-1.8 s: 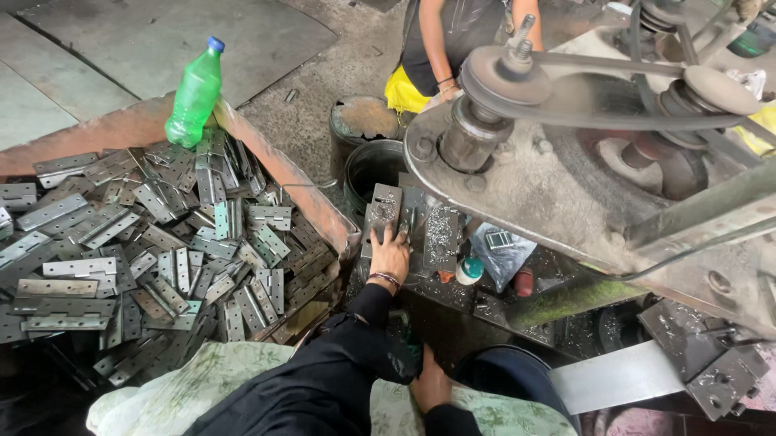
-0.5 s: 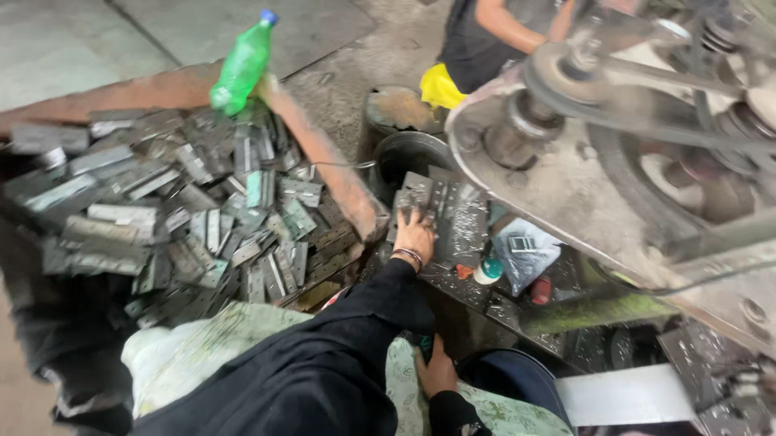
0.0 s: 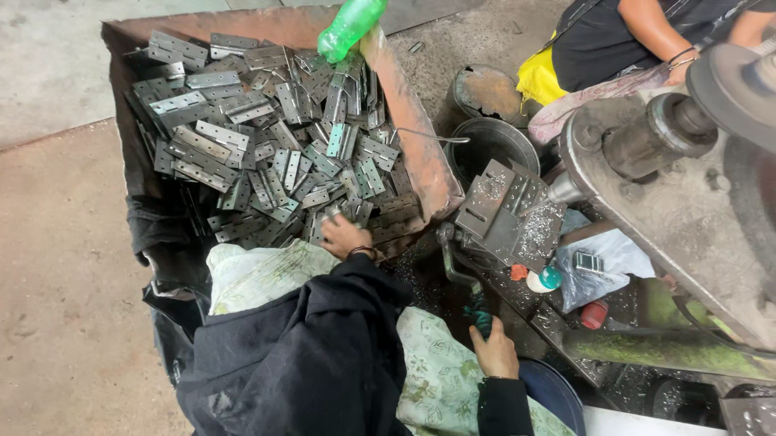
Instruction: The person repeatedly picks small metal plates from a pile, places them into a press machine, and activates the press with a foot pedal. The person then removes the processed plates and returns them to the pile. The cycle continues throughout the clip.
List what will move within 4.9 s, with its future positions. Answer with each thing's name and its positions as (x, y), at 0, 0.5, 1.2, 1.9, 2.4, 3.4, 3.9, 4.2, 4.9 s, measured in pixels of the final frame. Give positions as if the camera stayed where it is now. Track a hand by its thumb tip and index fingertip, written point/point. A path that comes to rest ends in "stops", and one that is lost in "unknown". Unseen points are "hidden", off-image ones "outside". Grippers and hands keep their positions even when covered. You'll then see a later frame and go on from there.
bent metal feed lever with green grip: (480, 315) (479, 315) (473, 315) (474, 315) (475, 321) (461, 328) (457, 332) (469, 323) (462, 332)
steel hinge plate: (325, 222) (331, 211) (338, 210) (358, 198) (496, 226) (502, 206) (504, 198) (509, 198) (513, 197)
left hand: (355, 231)/(339, 217) (343, 226)/(332, 210) (347, 235)/(340, 216) (362, 204)/(351, 188) (490, 266)/(498, 248) (480, 244)/(484, 231) (485, 232)/(486, 221) (491, 220)/(491, 212) (496, 220)/(494, 211)
right hand: (472, 328)/(494, 318) (472, 328)/(492, 316) (466, 329)/(488, 318) (465, 328)/(486, 317) (465, 328)/(488, 317) (448, 335)/(476, 324) stops

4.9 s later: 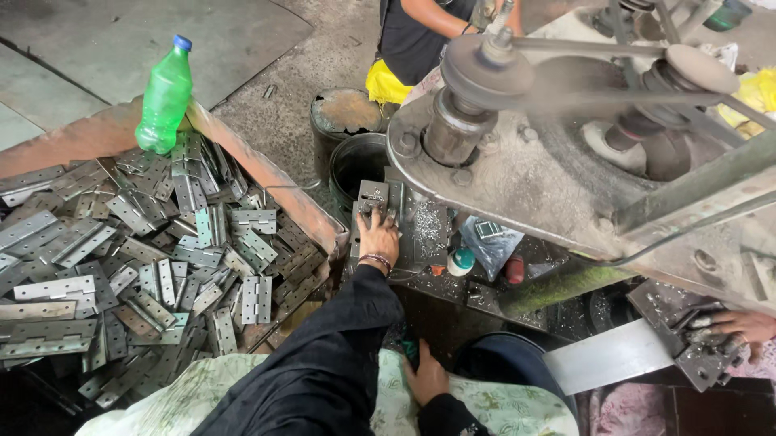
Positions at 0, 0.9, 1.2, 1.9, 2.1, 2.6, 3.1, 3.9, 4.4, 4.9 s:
bent metal feed lever with green grip: (410, 350) (411, 335) (412, 333) (412, 327) (412, 326) (411, 344) (409, 342) (416, 340) (416, 342) (409, 350)
steel hinge plate: (401, 207) (393, 250) (405, 266) (396, 243) (399, 238) (396, 232) (396, 225) (400, 224) (401, 217) (400, 215)
left hand: (395, 234)/(393, 225) (382, 280)/(385, 266) (393, 268)/(389, 256) (389, 273)/(386, 252) (394, 268)/(391, 258) (393, 266)/(388, 260) (391, 264)/(388, 256) (391, 253)/(391, 243) stops
right hand: (403, 357)/(424, 333) (405, 347)/(424, 327) (423, 291)/(438, 271) (397, 288)/(398, 260) (409, 330)/(419, 303) (406, 351)/(427, 327) stops

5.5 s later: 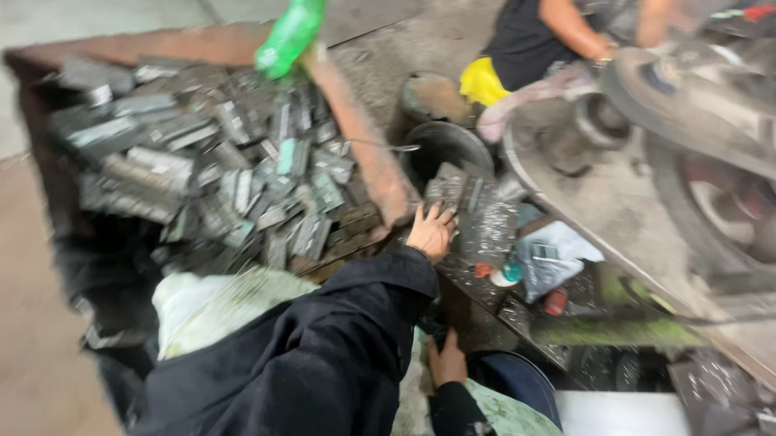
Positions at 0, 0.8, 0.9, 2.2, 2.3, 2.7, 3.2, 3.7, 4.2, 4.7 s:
bent metal feed lever with green grip: (436, 332) (451, 320) (450, 320) (439, 337) (433, 340) (439, 331) (444, 329) (435, 341) (437, 335) (429, 339)
steel hinge plate: hidden (299, 228) (302, 227) (465, 225) (467, 222) (468, 214) (470, 211) stops
left hand: (449, 236)/(454, 220) (345, 232)/(337, 216) (349, 229)/(341, 213) (456, 255)/(466, 239) (455, 255)/(465, 237) (449, 247)/(450, 236) (450, 247)/(454, 234) (449, 245)/(452, 233) (455, 234)/(453, 226) (454, 242)/(450, 234)

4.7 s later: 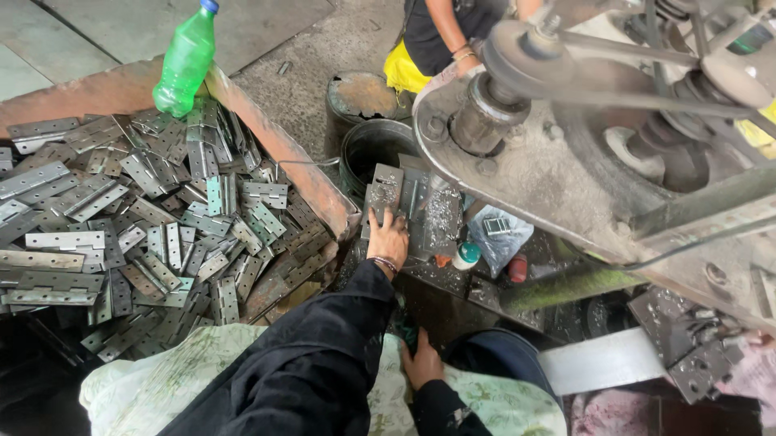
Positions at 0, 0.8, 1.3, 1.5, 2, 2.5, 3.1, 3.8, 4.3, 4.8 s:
bent metal feed lever with green grip: (409, 335) (409, 331) (421, 321) (421, 323) (422, 323) (428, 306) (424, 316) (419, 328) (410, 341) (410, 338)
steel hinge plate: (413, 197) (416, 190) (412, 230) (417, 206) (414, 236) (413, 251) (420, 237) (413, 229) (407, 221) (411, 209)
left hand: (406, 236)/(401, 229) (405, 225)/(406, 213) (402, 260)/(401, 245) (408, 234)/(410, 220) (403, 271)/(403, 251) (389, 260)/(385, 249) (389, 240)/(385, 220) (404, 254)/(400, 251) (405, 248)/(399, 242) (404, 233)/(403, 223)
right hand: (403, 341)/(425, 322) (401, 342)/(424, 321) (415, 331)/(434, 314) (415, 333)/(435, 318) (416, 333)/(433, 321) (427, 302)/(439, 291) (428, 266)/(424, 252) (414, 344)/(433, 309) (405, 353)/(425, 326) (407, 355)/(427, 325)

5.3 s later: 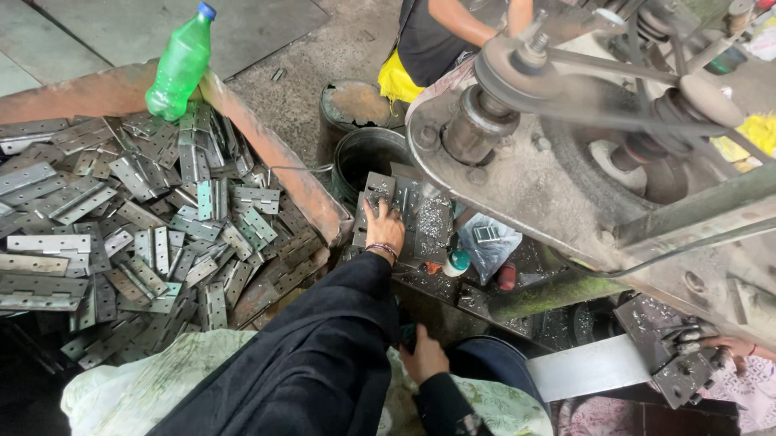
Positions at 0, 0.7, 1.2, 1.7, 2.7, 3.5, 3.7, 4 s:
bent metal feed lever with green grip: (407, 335) (403, 338) (419, 317) (416, 319) (414, 323) (414, 324) (405, 338) (404, 340)
steel hinge plate: hidden hidden hidden (273, 261) (330, 218) (402, 230) (406, 219) (403, 210)
left hand: (399, 226)/(394, 221) (402, 228)/(398, 220) (313, 246)/(306, 226) (291, 274)/(274, 259) (319, 235)/(325, 215) (398, 253)/(394, 245) (393, 251)/(391, 242) (391, 253)/(389, 246)
right hand: (405, 350)/(425, 323) (396, 347)/(418, 322) (419, 335)/(433, 312) (415, 335)/(430, 311) (409, 337)/(426, 313) (408, 340)/(426, 315) (401, 351)/(420, 324) (402, 352)/(421, 323)

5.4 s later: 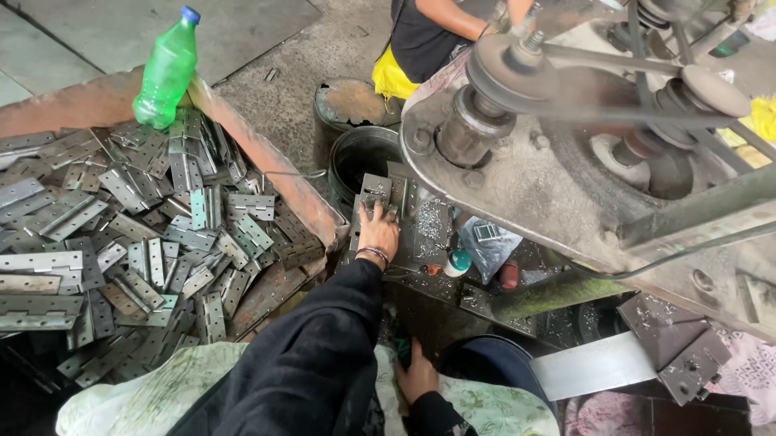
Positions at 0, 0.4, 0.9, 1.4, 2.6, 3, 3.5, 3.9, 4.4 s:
bent metal feed lever with green grip: (401, 346) (408, 334) (412, 331) (414, 331) (400, 341) (405, 335) (408, 335) (402, 342) (402, 342)
steel hinge plate: (403, 201) (401, 200) (398, 244) (420, 262) (399, 224) (400, 219) (400, 211) (403, 205) (404, 195)
left hand: (397, 229)/(392, 220) (391, 237)/(387, 225) (386, 278)/(389, 262) (403, 257)/(403, 252) (393, 250)/(389, 242) (393, 247)/(390, 239) (392, 233)/(390, 222) (392, 243)/(389, 234) (397, 233)/(395, 222)
right hand: (397, 361)/(419, 332) (402, 349)/(422, 322) (404, 345)/(423, 320) (431, 274)/(438, 260) (394, 353)/(414, 321) (402, 355)/(420, 323) (401, 352)/(420, 324) stops

